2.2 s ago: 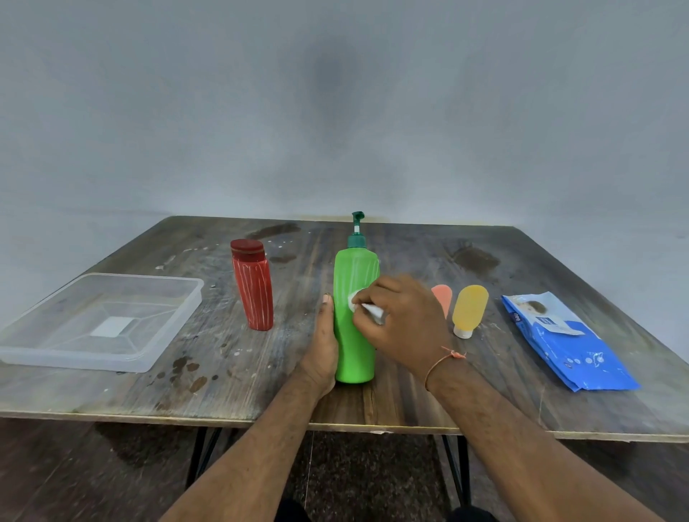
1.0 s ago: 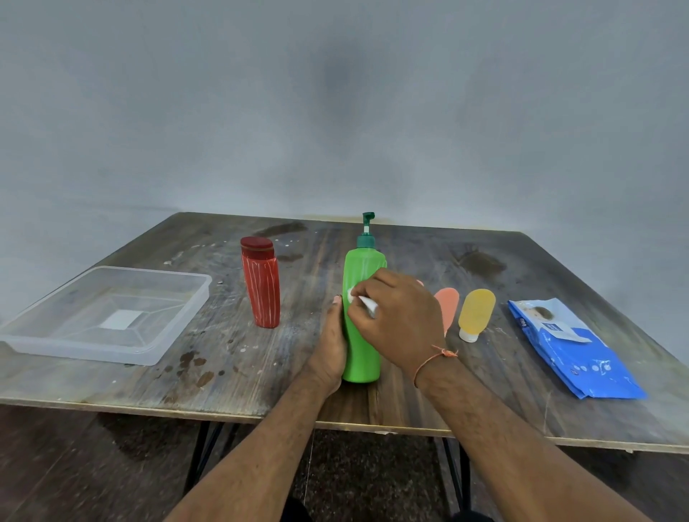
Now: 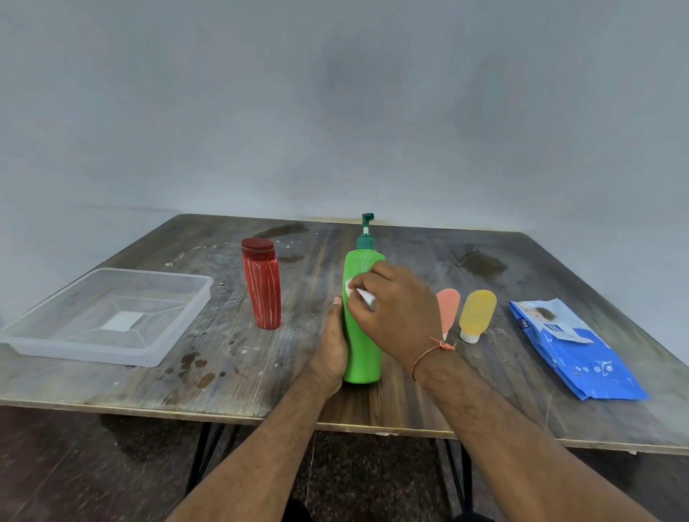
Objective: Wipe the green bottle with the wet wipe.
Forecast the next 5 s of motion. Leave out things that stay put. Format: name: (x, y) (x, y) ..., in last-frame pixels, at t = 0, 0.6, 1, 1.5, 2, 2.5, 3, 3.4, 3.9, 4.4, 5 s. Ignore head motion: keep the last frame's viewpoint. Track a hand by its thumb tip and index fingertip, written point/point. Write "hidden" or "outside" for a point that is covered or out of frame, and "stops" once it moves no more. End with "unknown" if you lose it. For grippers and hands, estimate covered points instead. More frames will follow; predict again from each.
white wet wipe: (361, 292) (367, 286) (361, 279) (360, 294) (376, 288) (377, 281) (388, 280) (387, 276) (373, 264) (372, 266) (394, 264)
left hand: (338, 301)/(374, 306) (337, 300)/(379, 312) (338, 300)/(378, 313) (340, 299)/(378, 309) (339, 300)/(384, 310) (340, 301)/(380, 315) (344, 302)/(380, 316) stops
right hand: (355, 291)/(354, 292) (361, 284)/(361, 282) (356, 278)/(355, 276) (355, 294)/(352, 293) (373, 285)/(369, 284) (374, 284)/(372, 281) (384, 279)/(383, 276) (383, 273)/(383, 271) (372, 267)/(369, 263) (369, 270)/(364, 266) (391, 262)/(385, 258)

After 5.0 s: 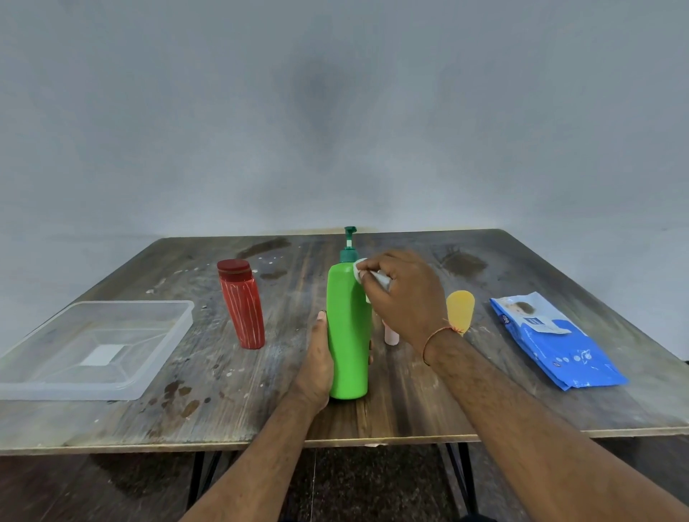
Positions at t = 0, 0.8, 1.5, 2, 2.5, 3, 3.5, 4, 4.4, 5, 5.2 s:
green pump bottle: (349, 328) (348, 329) (350, 329) (352, 329) (351, 330) (350, 332) (354, 326) (362, 325) (373, 325) stops
white wet wipe: (369, 273) (365, 279) (379, 303) (380, 297) (371, 271) (329, 279) (354, 272) (373, 279) (389, 269) stops
left hand: (322, 316)/(362, 330) (325, 314)/(364, 328) (325, 313)/(367, 330) (326, 312)/(365, 329) (327, 318)/(364, 332) (324, 322)/(356, 325) (341, 314)/(350, 305) (389, 358)/(362, 313) (393, 364)/(373, 323) (400, 358)/(381, 341) (402, 357)/(377, 334)
right hand: (365, 272)/(360, 269) (367, 282)/(361, 276) (380, 294)/(376, 289) (383, 284)/(378, 282) (374, 270)/(373, 267) (343, 299)/(339, 299) (361, 273)/(359, 266) (385, 283)/(379, 275) (391, 269)/(388, 260) (358, 272)/(372, 258) (359, 270)/(371, 257)

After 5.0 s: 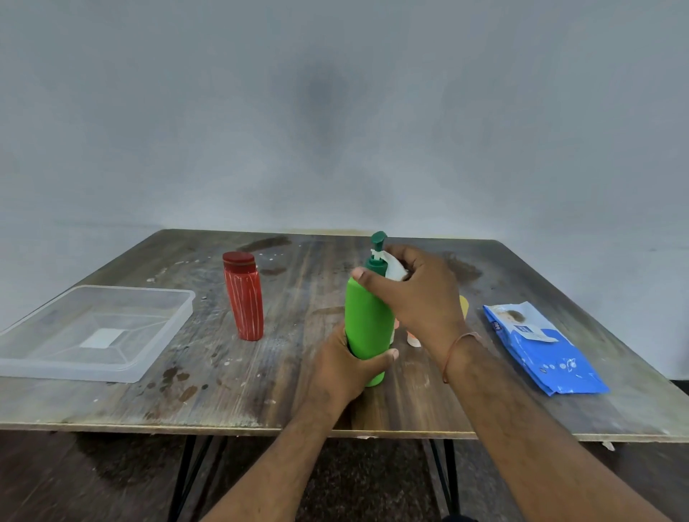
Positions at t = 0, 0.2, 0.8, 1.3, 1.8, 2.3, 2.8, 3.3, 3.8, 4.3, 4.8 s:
green pump bottle: (369, 321) (367, 320) (366, 314) (367, 311) (366, 310) stops
white wet wipe: (391, 265) (391, 265) (392, 265) (390, 264) (387, 263) (381, 266) (368, 266) (373, 261) (366, 303) (353, 341) (366, 302)
left hand: (394, 356)/(377, 338) (397, 354)/(373, 331) (376, 360)/(331, 308) (386, 354)/(362, 308) (389, 347)/(364, 318) (380, 350)/(361, 320) (386, 347)/(352, 303) (386, 347)/(357, 315) (383, 352)/(362, 319) (367, 347)/(361, 330) (376, 368)/(363, 334)
right hand: (360, 270)/(374, 258) (361, 268)/(373, 256) (365, 269)/(377, 254) (366, 270)/(373, 249) (376, 266)/(378, 251) (373, 263)/(377, 249) (378, 283)/(368, 267) (381, 274)/(374, 265) (376, 316)/(366, 310) (358, 353)/(349, 348) (373, 312)/(367, 305)

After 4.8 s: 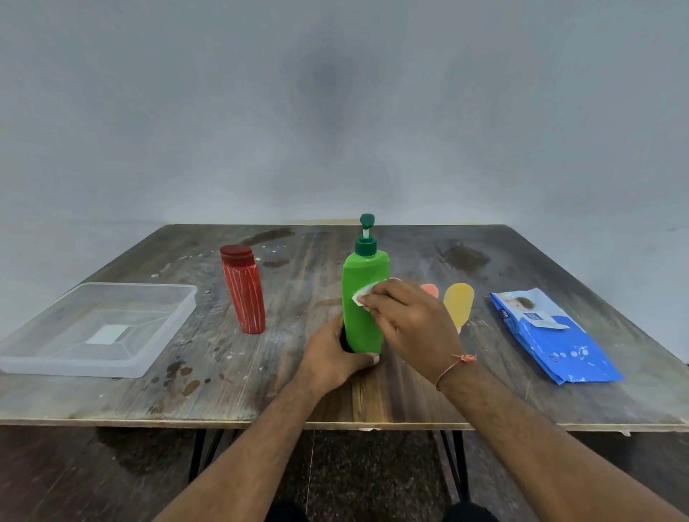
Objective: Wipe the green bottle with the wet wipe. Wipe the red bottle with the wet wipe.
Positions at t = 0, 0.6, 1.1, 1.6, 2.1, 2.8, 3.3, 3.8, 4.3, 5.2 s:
green pump bottle: (364, 297) (356, 295) (348, 282) stops
white wet wipe: (366, 293) (378, 343) (402, 344) (405, 346) (406, 348) (406, 348) (368, 362) (343, 356) (344, 353) (334, 365)
red striped bottle: (244, 288) (244, 288) (244, 288) (244, 288) (244, 288) (242, 298) (302, 314) (308, 315) stops
left hand: (379, 359)/(365, 325) (358, 359)/(354, 312) (347, 336)/(342, 303) (355, 335)/(337, 297) (271, 316)/(194, 293) (266, 311)/(247, 298) (270, 304)/(313, 300) (281, 305)/(327, 311) (281, 305)/(326, 309) (287, 303)/(331, 312)
right hand: (374, 302)/(367, 296) (378, 351)/(371, 342) (406, 339)/(405, 332) (408, 337)/(406, 330) (407, 338)/(405, 331) (405, 339)/(403, 331) (367, 350)/(363, 341) (341, 361)/(335, 352) (344, 355)/(339, 347) (332, 372)/(327, 367)

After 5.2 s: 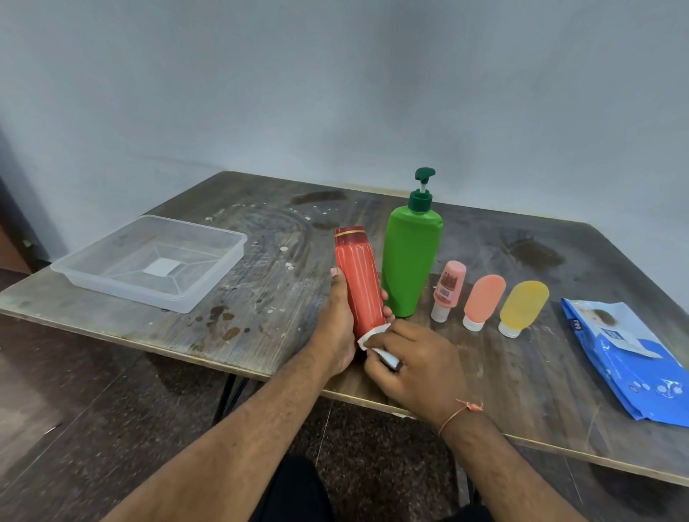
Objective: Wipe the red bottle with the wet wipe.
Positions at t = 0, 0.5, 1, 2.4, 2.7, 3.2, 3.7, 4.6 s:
white wet wipe: (376, 342) (378, 339) (379, 325) (381, 321) (390, 324) (383, 326) (395, 328) (388, 317)
right hand: (373, 348)/(368, 342) (374, 343)/(372, 339) (378, 334)/(374, 326) (380, 330)/(374, 321) (388, 325)/(383, 318) (382, 332)/(378, 325) (390, 327)/(387, 321) (389, 328)/(384, 319)

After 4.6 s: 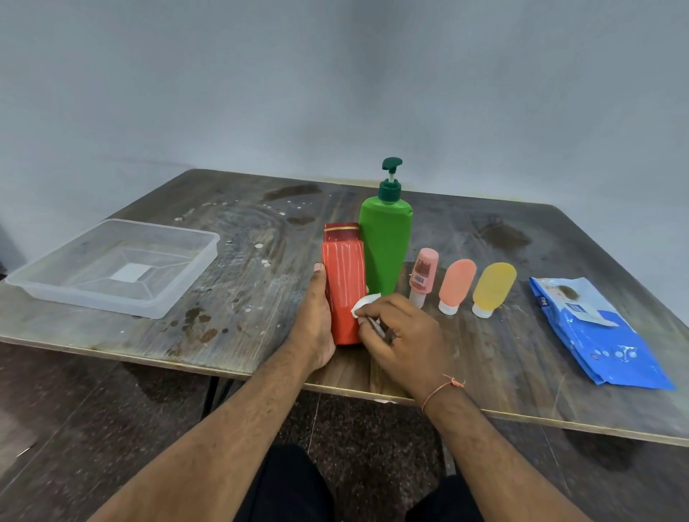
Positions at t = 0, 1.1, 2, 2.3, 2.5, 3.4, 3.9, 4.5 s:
white wet wipe: (366, 308) (368, 311) (364, 301) (365, 307) (358, 308) (359, 303) (350, 306) (349, 294)
right hand: (367, 318)/(362, 310) (368, 315)/(366, 309) (364, 305)/(363, 299) (363, 308)/(362, 304) (359, 312)/(356, 307) (359, 306)/(358, 301) (349, 313)/(346, 310) (349, 303)/(346, 297)

